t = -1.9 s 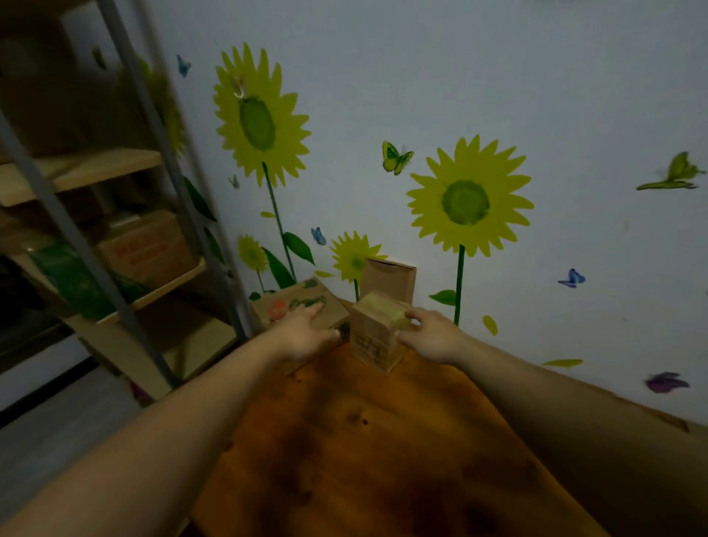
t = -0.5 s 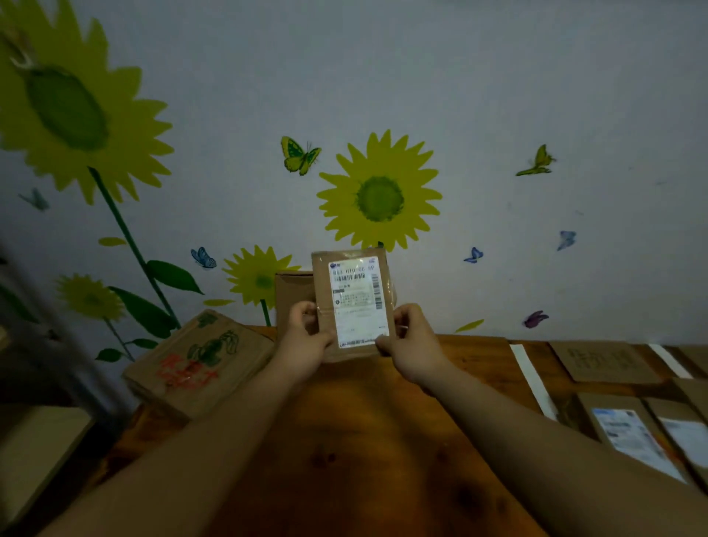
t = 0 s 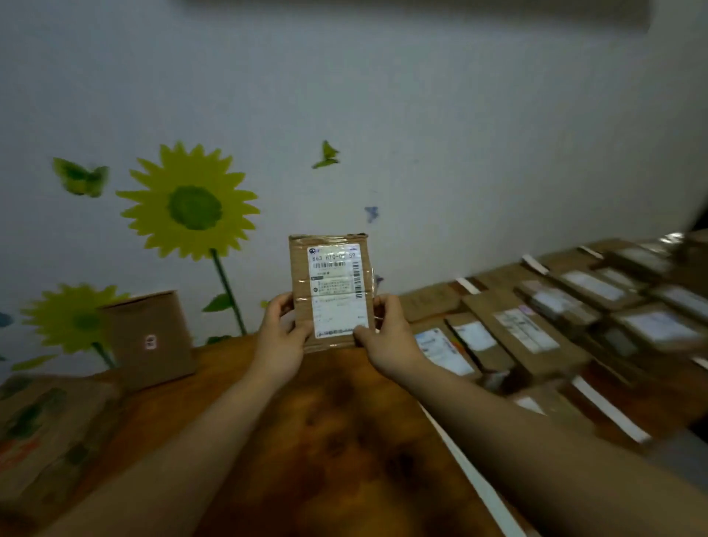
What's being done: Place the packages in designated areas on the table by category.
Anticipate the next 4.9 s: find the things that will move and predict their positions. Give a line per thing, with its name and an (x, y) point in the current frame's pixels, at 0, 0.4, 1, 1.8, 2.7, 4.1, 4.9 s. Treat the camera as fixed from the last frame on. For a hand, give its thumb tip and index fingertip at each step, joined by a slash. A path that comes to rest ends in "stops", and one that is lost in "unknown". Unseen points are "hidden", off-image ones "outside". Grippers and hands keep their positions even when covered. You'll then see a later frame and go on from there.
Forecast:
small taped cardboard box with white label: (332, 291) (492, 333) (630, 382) (543, 399) (539, 404) stops
flat cardboard box with barcode label and handwriting: (149, 340) (149, 340) (149, 340) (149, 340) (149, 340) (151, 340) (142, 315)
left hand: (309, 315)/(298, 291) (477, 346)/(458, 317) (630, 394)/(597, 370) (526, 418)/(515, 416) (375, 401)/(325, 381) (125, 316)/(100, 303) (111, 374)/(110, 337)
right hand: (355, 325)/(366, 305) (528, 352)/(531, 329) (672, 390)/(660, 371) (563, 372)/(554, 356) (437, 364)/(423, 347) (149, 315)/(165, 294) (157, 350)/(152, 315)

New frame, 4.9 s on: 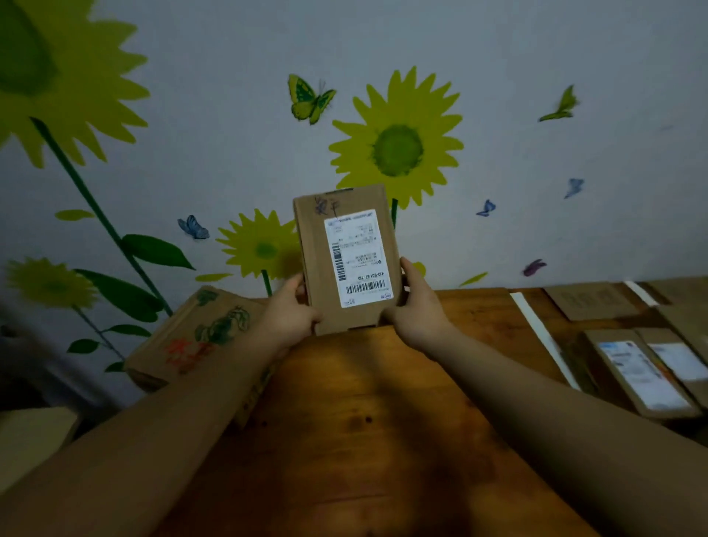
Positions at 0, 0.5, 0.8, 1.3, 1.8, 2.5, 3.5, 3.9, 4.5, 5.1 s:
flat cardboard box with barcode label and handwriting: (348, 260) (487, 273) outside outside outside outside outside outside stops
left hand: (322, 315)/(319, 276) (453, 335)/(444, 282) outside outside outside outside outside outside outside (509, 424)/(437, 393)
right hand: (374, 303)/(380, 266) (534, 345)/(575, 292) outside outside outside outside outside outside outside (545, 344)/(507, 314)

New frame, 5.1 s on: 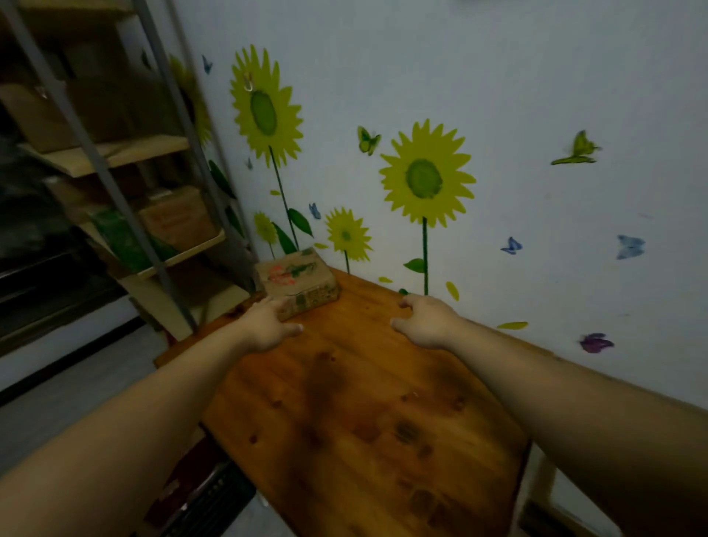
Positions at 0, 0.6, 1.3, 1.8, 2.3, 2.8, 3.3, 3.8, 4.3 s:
square cardboard box with red and green print: (297, 283) (297, 283) (296, 280) (306, 284) (302, 282) (319, 320) (362, 295) (465, 424) outside
left hand: (304, 322)/(290, 293) (235, 275)/(234, 258) (272, 275)/(272, 262) (280, 280)/(282, 275) (277, 264)/(282, 264) (289, 296)/(294, 282) (320, 277)/(321, 263) (393, 382)/(418, 352) outside
right hand: (386, 317)/(398, 300) (287, 276)/(304, 270) (280, 294)/(296, 289) (302, 287)/(329, 284) (306, 274)/(322, 279) (332, 312)/(360, 303) (351, 314)/(396, 303) (447, 496)/outside unknown

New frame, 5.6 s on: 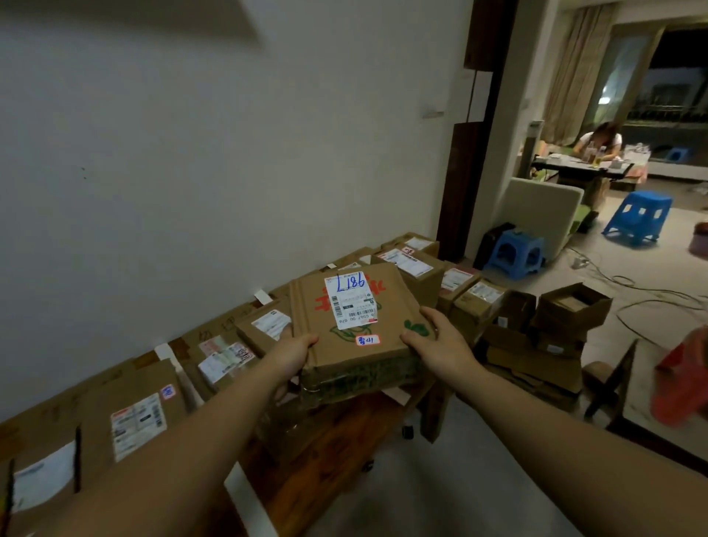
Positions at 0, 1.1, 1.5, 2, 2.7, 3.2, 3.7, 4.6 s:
square cardboard box with red and green print: (356, 330) (176, 402) (49, 488) outside (67, 457) (9, 445) (4, 470) (9, 484)
left hand: (315, 332)/(302, 326) (108, 445)/(63, 441) outside outside outside outside outside outside
right hand: (401, 328)/(420, 303) (229, 386)/(238, 348) (118, 459)/(140, 408) (91, 463)/(119, 441) (134, 391)/(187, 374) (66, 423)/(102, 404) (51, 457)/(84, 419) (35, 493)/(71, 434)

